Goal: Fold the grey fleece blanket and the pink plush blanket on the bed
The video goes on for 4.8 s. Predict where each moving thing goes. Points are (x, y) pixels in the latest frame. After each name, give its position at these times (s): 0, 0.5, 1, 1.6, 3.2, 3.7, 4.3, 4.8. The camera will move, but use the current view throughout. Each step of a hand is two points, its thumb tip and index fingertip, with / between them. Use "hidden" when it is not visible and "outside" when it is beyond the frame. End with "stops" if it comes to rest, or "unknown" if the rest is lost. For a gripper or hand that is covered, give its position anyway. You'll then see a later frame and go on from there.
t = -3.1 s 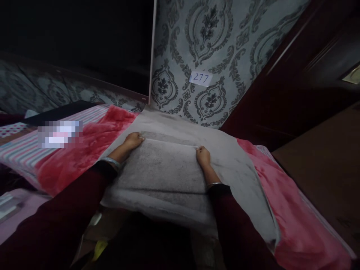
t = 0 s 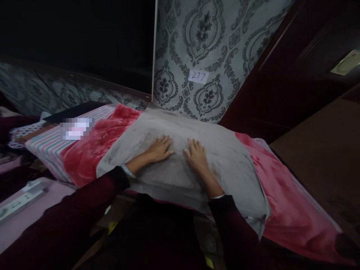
small folded grey fleece blanket: (172, 159) (170, 160) (170, 160) (168, 160) (172, 150) (172, 155) stops
left hand: (170, 153)/(171, 142) (170, 159)/(169, 147) (154, 158)/(154, 150) (169, 144)/(167, 137) unknown
right hand: (186, 152)/(188, 142) (180, 157)/(183, 148) (182, 158)/(183, 149) (175, 145)/(178, 139) (202, 151)/(205, 147) (202, 164)/(206, 159) (199, 176)/(201, 165) (201, 182)/(195, 173)

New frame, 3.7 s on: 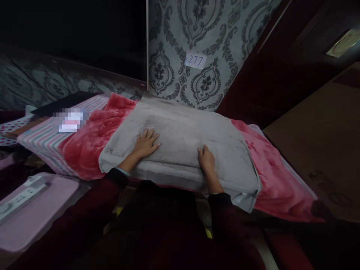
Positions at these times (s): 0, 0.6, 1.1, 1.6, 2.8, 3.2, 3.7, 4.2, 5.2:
left hand: (159, 143)/(158, 134) (143, 158)/(150, 149) (134, 154)/(145, 149) (141, 146)/(147, 143) unknown
right hand: (200, 150)/(204, 146) (198, 162)/(200, 151) (200, 166)/(194, 159) (198, 160)/(195, 155) (183, 136)/(186, 128) (173, 129)/(176, 125) (188, 130)/(191, 125) (178, 134)/(180, 128) (180, 135)/(181, 128)

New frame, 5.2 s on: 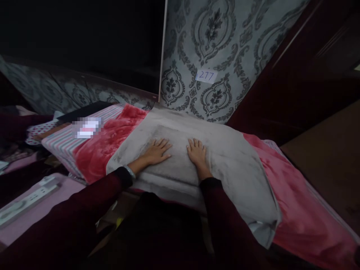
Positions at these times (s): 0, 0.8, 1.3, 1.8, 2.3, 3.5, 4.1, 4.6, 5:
left hand: (170, 156)/(172, 145) (157, 160)/(158, 148) (166, 163)/(169, 155) (163, 171)/(162, 158) (172, 144)/(174, 137) (173, 145)/(172, 136) (165, 135)/(166, 131) stops
right hand: (188, 146)/(189, 140) (206, 178)/(207, 167) (180, 168)/(177, 158) (194, 180)/(194, 169) (184, 151)/(184, 141) (179, 141)/(181, 135) (176, 137)/(177, 132) (186, 140)/(189, 136) (202, 149)/(206, 142)

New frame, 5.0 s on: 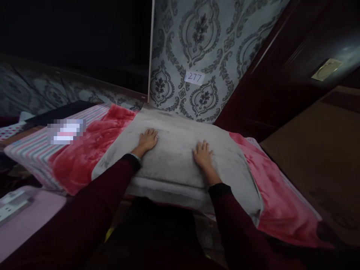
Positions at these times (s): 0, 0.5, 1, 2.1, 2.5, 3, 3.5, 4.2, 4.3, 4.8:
left hand: (157, 137)/(157, 132) (158, 153)/(159, 144) unknown
right hand: (193, 149)/(197, 143) (167, 160)/(172, 150) (190, 169)/(195, 160) (161, 168)/(162, 155) (162, 169)/(166, 158) (166, 155)/(167, 145) (165, 149)/(167, 141) (150, 163)/(153, 152) (141, 168)/(144, 155) (187, 181)/(191, 170)

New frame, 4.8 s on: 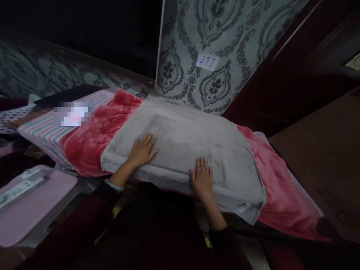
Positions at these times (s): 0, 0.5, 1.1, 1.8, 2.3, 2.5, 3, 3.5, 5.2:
small folded grey fleece blanket: (177, 145) (175, 146) (176, 147) (176, 147) (176, 143) (178, 144) (177, 145) (176, 146) (179, 138)
left hand: (156, 149)/(156, 138) (174, 177)/(177, 161) (165, 129)/(164, 122) (165, 128)/(164, 122) (165, 128)/(164, 122) (166, 128)/(165, 121) (154, 145)/(155, 135) (176, 179)/(179, 164) (157, 114)/(157, 113)
right hand: (192, 170)/(197, 160) (194, 172)/(198, 162) (196, 168)/(195, 160) (198, 136)/(200, 132) (182, 156)/(186, 146) (199, 160)/(201, 151) (205, 163)/(205, 154) (205, 164)/(205, 155) unknown

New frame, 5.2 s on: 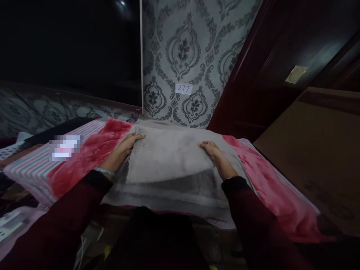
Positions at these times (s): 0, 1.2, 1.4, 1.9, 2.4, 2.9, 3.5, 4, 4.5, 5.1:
small folded grey fleece blanket: (168, 156) (177, 173) (177, 174) (176, 172) (176, 171) (178, 171) (179, 169) (178, 166) (174, 163) (174, 161)
left hand: (145, 138)/(145, 136) (175, 179)/(177, 166) (175, 180)/(177, 167) (175, 179)/(176, 166) (175, 180)/(176, 166) (177, 179)/(177, 166) (155, 168)/(154, 159) (163, 149)/(160, 147) (155, 150)/(153, 147) (153, 158)/(152, 154)

